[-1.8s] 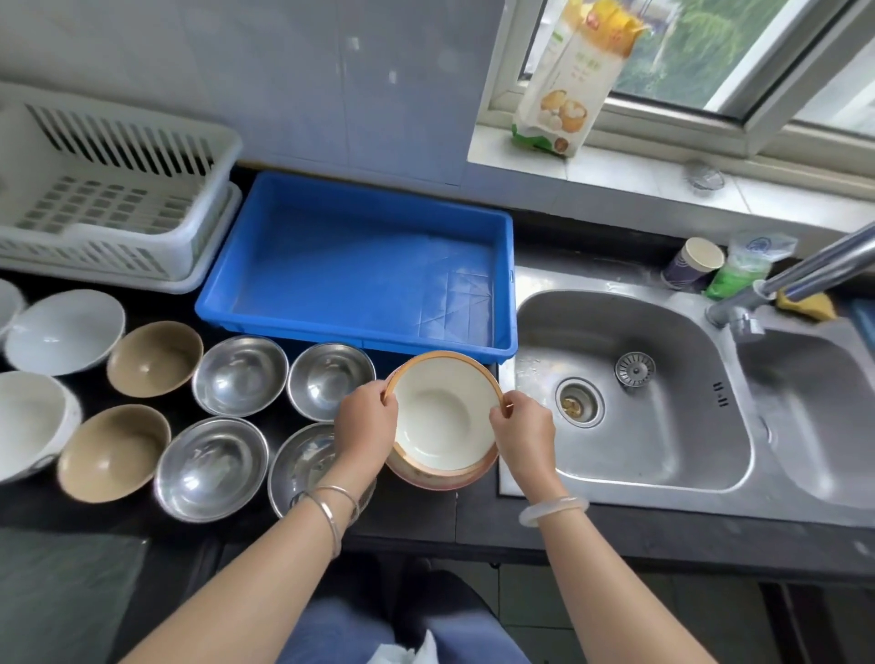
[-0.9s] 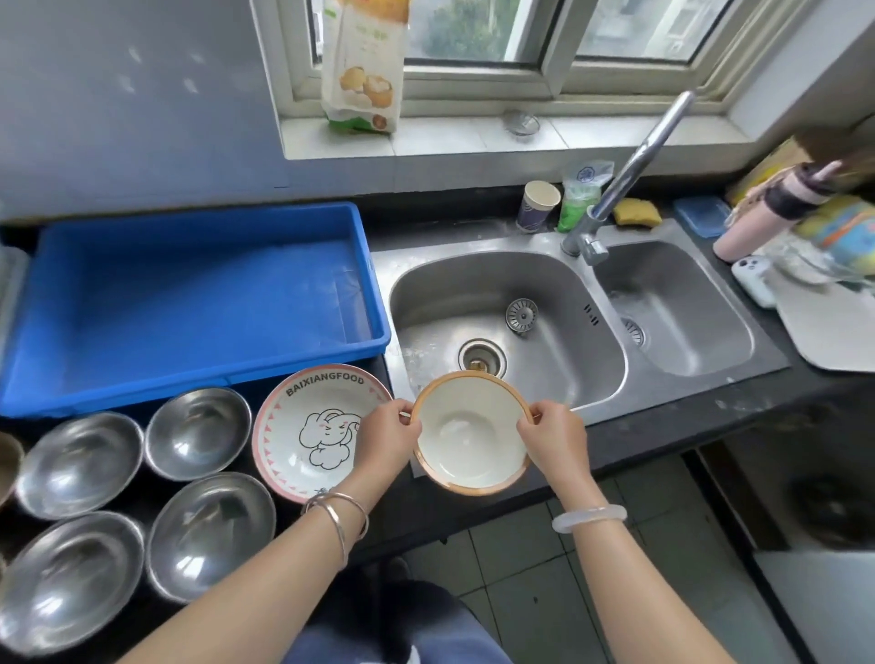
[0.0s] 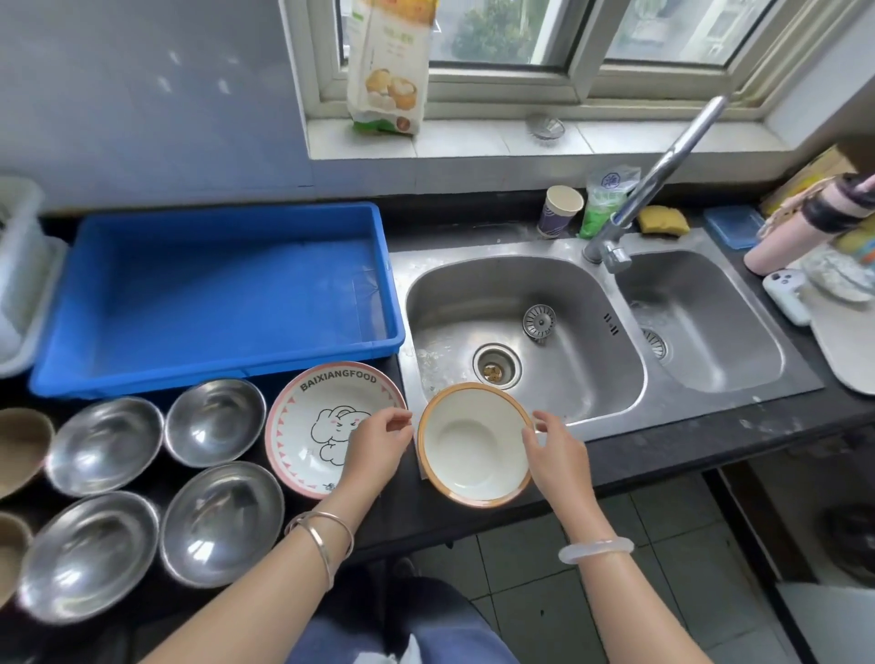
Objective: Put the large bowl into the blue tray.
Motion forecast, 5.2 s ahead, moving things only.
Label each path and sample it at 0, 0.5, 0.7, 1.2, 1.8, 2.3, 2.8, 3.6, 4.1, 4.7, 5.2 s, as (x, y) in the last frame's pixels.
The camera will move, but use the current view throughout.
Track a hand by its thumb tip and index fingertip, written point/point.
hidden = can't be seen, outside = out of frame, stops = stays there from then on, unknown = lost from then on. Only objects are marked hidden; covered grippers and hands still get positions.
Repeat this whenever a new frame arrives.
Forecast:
white bowl with orange rim: (474, 444) (479, 427) (479, 427) (479, 427) (479, 427) (479, 427) (479, 427) (479, 427) (479, 427) (479, 427) (478, 446)
large pink-rimmed elephant bowl: (335, 429) (339, 431) (340, 430) (334, 410) (212, 304) (181, 301) (169, 304) (148, 266) stops
left hand: (409, 425)/(411, 414) (288, 441)/(276, 411) (285, 444)/(282, 419) (261, 415)/(258, 395) (139, 312)/(146, 309) (111, 308)/(126, 299) (112, 319)/(121, 304) (112, 299)/(127, 296) (120, 302)/(119, 295) (288, 334)/(298, 328) (441, 422)/(446, 416)
right hand: (528, 427)/(532, 413) (389, 379)/(393, 374) (385, 384)/(383, 382) (396, 368)/(379, 362) (301, 286)/(277, 274) (250, 294)/(254, 284) (229, 299)/(234, 293) (198, 278)/(208, 276) (187, 275)/(193, 274) (346, 319)/(329, 316) (525, 436)/(521, 411)

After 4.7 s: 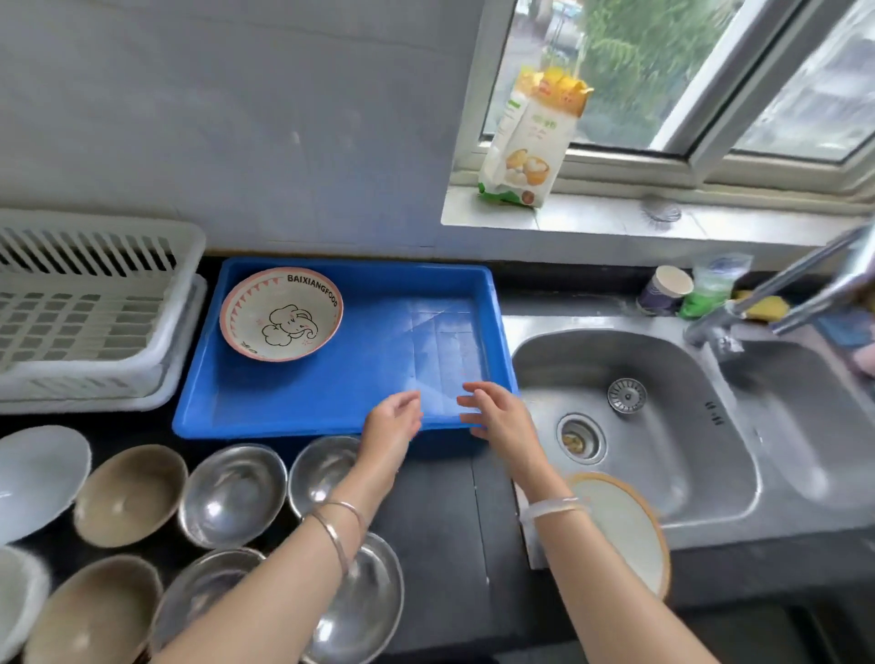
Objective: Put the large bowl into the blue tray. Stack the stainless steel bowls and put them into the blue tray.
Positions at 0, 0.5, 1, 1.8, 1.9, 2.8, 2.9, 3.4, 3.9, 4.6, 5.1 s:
white bowl with orange rim: (618, 531) (583, 536) (566, 492) (322, 310) (303, 306) (285, 307) (283, 307) (276, 305) stops
stainless steel bowl: (325, 475) (325, 475) (325, 475) (325, 475) (325, 475) (325, 475) (325, 475) (325, 475) (325, 475) (350, 477) (372, 523)
stainless steel bowl: (355, 598) (355, 598) (355, 598) (355, 598) (355, 598) (355, 598) (355, 598) (355, 598) (355, 598) (353, 585) (364, 544)
left hand: (414, 402)/(418, 393) (560, 510)/(559, 501) (528, 465)/(530, 462) (254, 317)/(267, 315) (238, 315)/(252, 309) (227, 319)/(226, 314) (229, 319)/(225, 312) (245, 346)/(232, 341) (301, 525)/(300, 513) (306, 562)/(316, 538) (317, 520)/(319, 506)
right hand: (475, 393)/(459, 388) (647, 536)/(638, 504) (636, 496)/(622, 490) (373, 304)/(362, 300) (351, 297)/(340, 294) (326, 296)/(318, 296) (324, 296)/(316, 295) (326, 308)/(323, 296) (379, 448)/(365, 450) (403, 466)/(390, 474) (424, 499)/(415, 508)

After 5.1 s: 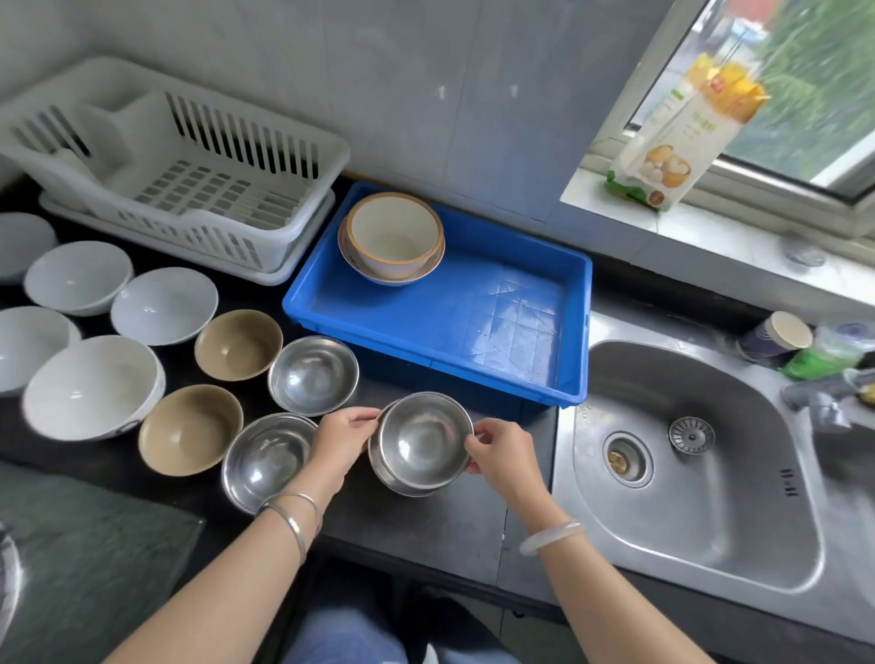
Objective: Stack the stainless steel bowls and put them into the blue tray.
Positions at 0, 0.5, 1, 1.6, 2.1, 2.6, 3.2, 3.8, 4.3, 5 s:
stainless steel bowl: (425, 440) (418, 445) (417, 437) (466, 320) (484, 299) (482, 276) (479, 257) stops
stainless steel bowl: (410, 457) (415, 455) (419, 450) (464, 332) (480, 308) (479, 283) (478, 262) stops
stainless steel bowl: (313, 375) (313, 375) (313, 375) (313, 375) (313, 375) (313, 375) (313, 375) (313, 375) (313, 375) (331, 370)
stainless steel bowl: (271, 463) (271, 463) (271, 463) (271, 463) (271, 463) (271, 463) (271, 463) (271, 463) (271, 463) (290, 468)
left hand: (378, 421)/(381, 412) (373, 428)/(379, 418) (374, 417)/(382, 409) (421, 300)/(425, 300) (452, 293)/(453, 286) (455, 280)/(458, 282) (454, 268)/(458, 270) (438, 294)/(435, 290) (307, 381)/(308, 371) (272, 413)/(283, 413)
right hand: (475, 440)/(464, 445) (462, 441)/(462, 438) (456, 430)/(454, 427) (506, 317)/(502, 320) (517, 297)/(513, 302) (512, 290)/(508, 287) (507, 274)/(502, 273) (498, 291)/(485, 293) (391, 371)/(384, 376) (377, 376)/(370, 383)

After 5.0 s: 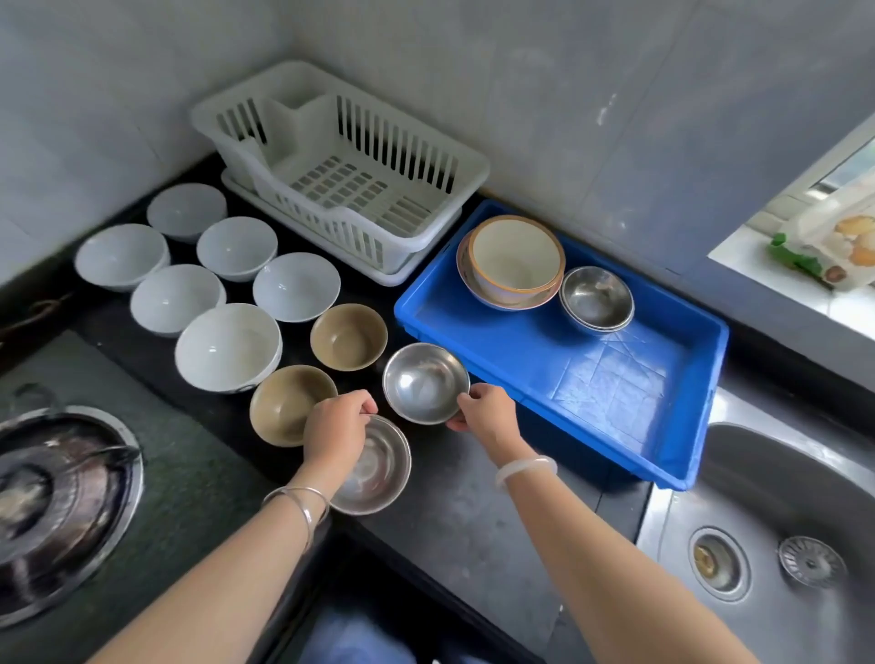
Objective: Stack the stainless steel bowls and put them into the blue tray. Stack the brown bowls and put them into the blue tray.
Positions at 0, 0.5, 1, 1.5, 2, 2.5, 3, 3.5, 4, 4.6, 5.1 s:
stainless steel bowl: (425, 383) (449, 397) (429, 437) (428, 438) (490, 352) (595, 297) (608, 290) stops
stainless steel bowl: (365, 465) (426, 445) (426, 443) (426, 442) (494, 354) (602, 294) (615, 285) (610, 285) hidden hidden hidden
left hand: (362, 410)/(372, 412) (397, 408)/(400, 402) (390, 416)/(395, 415) (389, 420)/(399, 424) (450, 326)/(445, 343) (561, 287)/(563, 284) (584, 287)/(585, 269) (579, 301)/(573, 274) (568, 312)/(565, 291) (362, 376)/(362, 351) (281, 441)/(253, 388)
right hand: (465, 400)/(459, 406) (499, 410)/(489, 419) (478, 430)/(471, 441) (465, 429)/(466, 425) (536, 347)/(528, 345) (638, 302)/(625, 302) (646, 299)/(630, 305) (636, 304)/(627, 302) (639, 317)/(625, 327) (444, 358)/(435, 375) (373, 350)/(375, 351)

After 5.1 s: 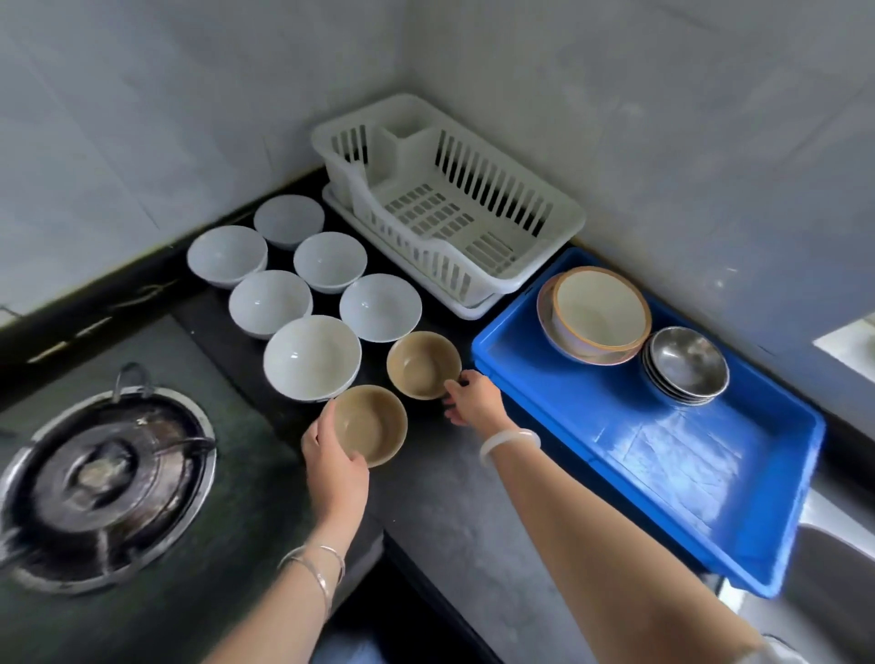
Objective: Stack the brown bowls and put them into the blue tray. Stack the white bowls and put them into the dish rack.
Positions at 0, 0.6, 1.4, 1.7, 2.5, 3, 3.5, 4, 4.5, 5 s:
brown bowl: (424, 366) (395, 396) (367, 428) (400, 408) (702, 428) (747, 445) (751, 426) (753, 415) stops
brown bowl: (366, 426) (366, 433) (372, 434) (401, 413) (671, 430) hidden hidden hidden hidden hidden
left hand: (351, 459)/(333, 401) (332, 441)/(327, 418) (329, 436)/(329, 423) (356, 407)/(358, 393) (666, 417)/(666, 414) (709, 446)/(708, 435) (721, 433)/(734, 423) (724, 428)/(730, 416) (711, 425)/(708, 417) (534, 381)/(538, 374)
right hand: (448, 381)/(448, 383) (431, 401)/(427, 391) (404, 424)/(408, 411) (435, 412)/(436, 397) (735, 460)/(732, 446) (763, 486)/(769, 470) (751, 460)/(749, 449) (759, 447)/(761, 438) (772, 461)/(767, 452) (596, 404)/(576, 415)

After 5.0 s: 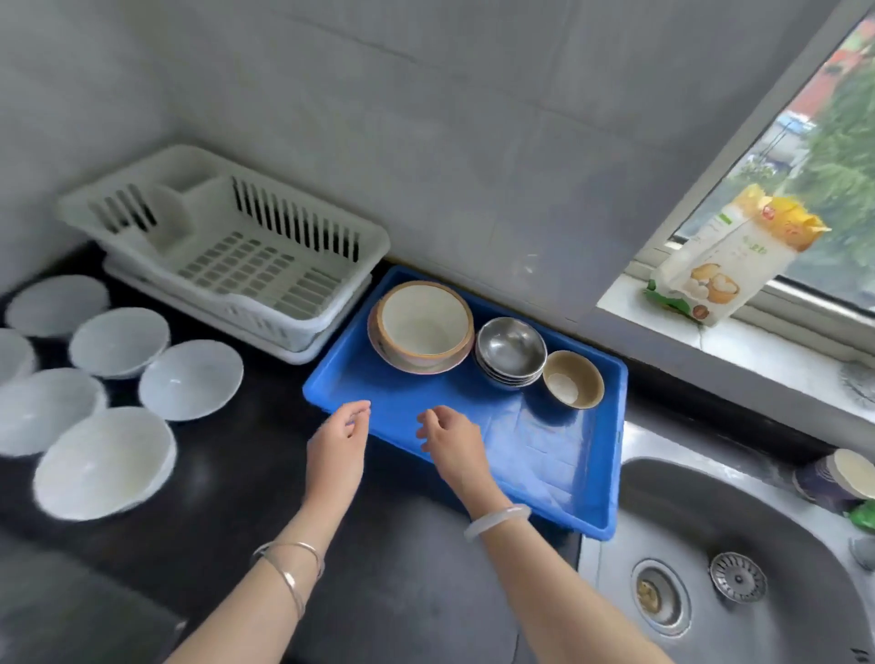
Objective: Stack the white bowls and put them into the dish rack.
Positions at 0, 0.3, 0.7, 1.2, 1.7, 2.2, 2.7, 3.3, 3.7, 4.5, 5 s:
white bowl: (190, 379) (190, 379) (211, 375) (194, 356) (127, 451) (140, 453) (148, 445) (216, 236) (248, 225) (251, 228) (239, 219)
white bowl with dark marking: (105, 463) (105, 463) (126, 457) (132, 455) (123, 460) (137, 461) (145, 452) (219, 254) (251, 243) (255, 244) (242, 236)
left hand: (361, 413)/(369, 404) (183, 455)/(180, 435) (84, 506)/(39, 472) (65, 497)/(58, 471) (33, 493)/(59, 472) (61, 493)/(67, 473) (64, 481)/(68, 456) (142, 241)/(150, 235) (193, 224)/(208, 225) (209, 234)/(213, 229) (199, 232)/(207, 229)
right hand: (428, 416)/(416, 432) (283, 418)/(277, 432) (223, 390)/(245, 377) (219, 369)/(216, 348) (165, 425)/(153, 437) (172, 435)/(179, 423) (176, 433)/(180, 413) (242, 238)/(250, 229) (271, 227)/(280, 222) (274, 227)/(280, 226) (271, 221)/(271, 222)

